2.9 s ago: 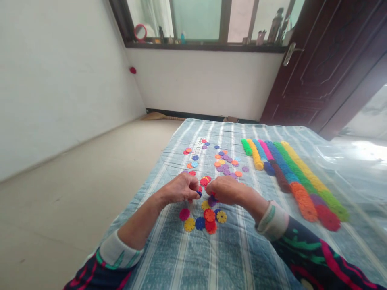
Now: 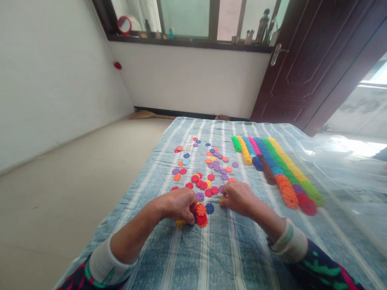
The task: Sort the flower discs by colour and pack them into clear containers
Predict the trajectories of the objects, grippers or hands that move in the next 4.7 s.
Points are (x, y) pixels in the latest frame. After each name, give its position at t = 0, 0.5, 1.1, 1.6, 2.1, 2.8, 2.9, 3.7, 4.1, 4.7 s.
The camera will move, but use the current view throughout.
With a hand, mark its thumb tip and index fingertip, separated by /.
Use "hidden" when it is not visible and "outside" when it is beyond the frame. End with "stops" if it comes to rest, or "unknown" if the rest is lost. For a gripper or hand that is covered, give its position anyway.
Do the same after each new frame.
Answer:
dark blue flower disc: hidden (191, 205) (203, 180) (216, 170) hidden hidden hidden hidden hidden hidden
dark blue flower disc: (209, 209) (209, 206) (204, 179) (216, 168) hidden hidden hidden hidden hidden hidden
dark blue flower disc: (186, 155) (186, 155) (186, 155) (185, 154) (184, 155) (179, 150) (183, 150) hidden hidden (209, 154)
dark blue flower disc: (198, 141) (198, 141) (198, 141) (198, 141) (198, 141) (198, 141) (198, 141) (198, 142) (197, 142) (209, 154)
dark blue flower disc: (208, 144) (208, 144) (208, 144) (208, 144) (208, 144) (208, 144) (208, 144) (208, 144) (205, 146) (211, 154)
left hand: (190, 223)/(187, 218) (188, 209)/(183, 207) (202, 186)/(205, 188) (184, 158)/(184, 157) (184, 156)/(185, 155) (179, 151)/(179, 150) (183, 151)/(183, 150) (197, 145)/(199, 143) (197, 146)/(197, 144) (209, 158)/(206, 156)
right hand: (221, 203)/(223, 199) (213, 207)/(213, 206) (204, 183)/(205, 186) (219, 173)/(217, 173) (259, 169)/(255, 170) (241, 168)/(242, 172) (231, 164)/(234, 169) (209, 150)/(208, 149) (207, 147)/(204, 146) (210, 157)/(210, 156)

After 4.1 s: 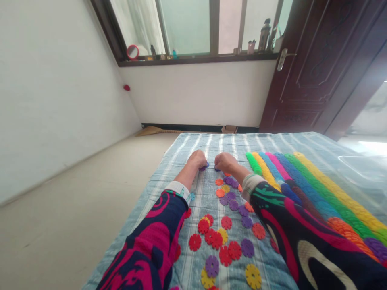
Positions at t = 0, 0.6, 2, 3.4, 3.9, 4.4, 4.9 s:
dark blue flower disc: hidden (224, 188) (290, 189) hidden hidden hidden hidden
dark blue flower disc: (206, 164) (224, 187) (287, 188) hidden hidden hidden hidden
dark blue flower disc: (216, 168) (226, 188) (289, 188) hidden hidden hidden hidden
left hand: (205, 167)/(205, 165) (225, 190)/(220, 187) (184, 196)/(182, 199) (181, 174)/(179, 176) (186, 174)/(186, 175) (189, 180)/(189, 181) (188, 180)/(189, 182)
right hand: (218, 168)/(215, 167) (225, 188)/(224, 186) (287, 201)/(284, 203) (247, 201)/(248, 204) (244, 189)/(244, 191) (245, 191)/(244, 193) (248, 189)/(247, 191)

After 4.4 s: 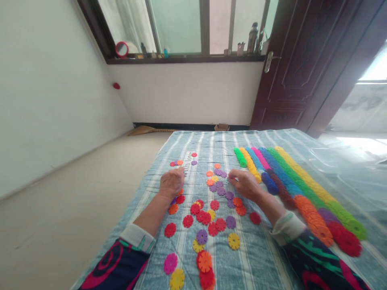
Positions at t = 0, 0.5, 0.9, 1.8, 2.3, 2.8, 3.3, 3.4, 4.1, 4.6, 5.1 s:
light blue flower disc: hidden hidden hidden (181, 175) (193, 182) (218, 186) (229, 188) (235, 187) (254, 177) (251, 173) (254, 164)
light blue flower disc: hidden hidden hidden hidden (223, 176) (219, 186) (229, 188) (234, 187) (254, 177) (250, 173) (254, 164)
row of dark blue discs: (270, 184) (270, 184) (270, 184) (270, 184) (270, 184) (270, 184) (270, 184) (270, 184) (267, 175) stops
left hand: (182, 173)/(182, 175) (181, 174)/(182, 175) (181, 174)/(180, 178) (182, 179)/(181, 178) (195, 180)/(191, 181) (217, 184)/(213, 186) (231, 185)/(226, 182) (238, 185)/(232, 183) (254, 178)/(252, 178) (251, 173)/(250, 174) (253, 165)/(253, 166)
right hand: (231, 180)/(230, 182) (233, 178)/(233, 180) (231, 179)/(230, 181) (229, 181)/(227, 182) (222, 175)/(224, 177) (218, 182)/(216, 184) (228, 183)/(224, 190) (233, 183)/(228, 192) (262, 180)/(262, 171) (260, 179)/(262, 172) (261, 180)/(264, 174)

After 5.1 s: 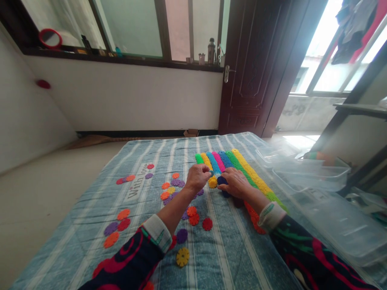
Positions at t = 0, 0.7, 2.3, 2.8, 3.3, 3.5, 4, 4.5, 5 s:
light blue flower disc: (211, 173) hidden (219, 176) stops
light blue flower disc: (211, 173) hidden (219, 176) stops
row of dark blue discs: (223, 183) (223, 182) (222, 183) (221, 181) (222, 181) (222, 182) (223, 187) (225, 192) (225, 192)
left hand: (209, 174)/(211, 175) (217, 172)/(220, 173) (214, 187)/(212, 181) unknown
right hand: (218, 188)/(222, 181) (219, 187)/(221, 180) (219, 187)/(221, 181) (216, 186)/(217, 178) (218, 181)/(223, 181) (218, 180)/(222, 181) (220, 177)/(224, 179) (220, 204)/(219, 205) (199, 264)/(204, 272)

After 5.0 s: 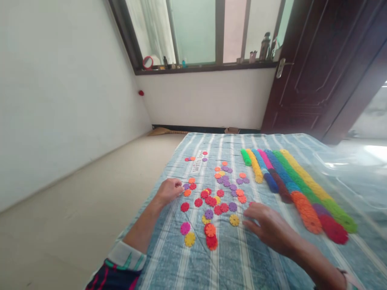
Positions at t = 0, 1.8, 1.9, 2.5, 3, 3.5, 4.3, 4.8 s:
right hand: (247, 221)/(249, 228) (249, 224)/(252, 223) (252, 213)/(252, 210) (247, 212)/(245, 216) (245, 214)/(244, 222) (244, 215)/(239, 209) (239, 216)/(239, 213) (238, 222)/(238, 226)

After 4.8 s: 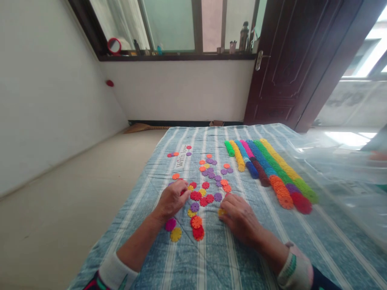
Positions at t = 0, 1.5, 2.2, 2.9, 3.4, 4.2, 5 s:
yellow flower disc: (221, 213) (215, 178) (235, 168) (216, 179) (210, 183) (240, 169) hidden
yellow flower disc: (192, 213) (192, 213) (183, 209) (201, 183) (209, 183) (240, 169) hidden
yellow flower disc: (203, 193) (215, 178) (235, 168) (216, 179) (210, 183) (240, 169) hidden
left hand: (189, 192)/(186, 197) (188, 217)/(189, 217) (182, 213)/(183, 216) (203, 185)/(202, 183) (211, 186)/(214, 187) (183, 195)/(182, 195) (170, 206)/(169, 206)
right hand: (222, 212)/(223, 216) (215, 179)/(219, 181) (235, 166)/(234, 166) (217, 177)/(218, 178) (210, 185)/(212, 183) (242, 169)/(238, 169) (250, 162)/(245, 158)

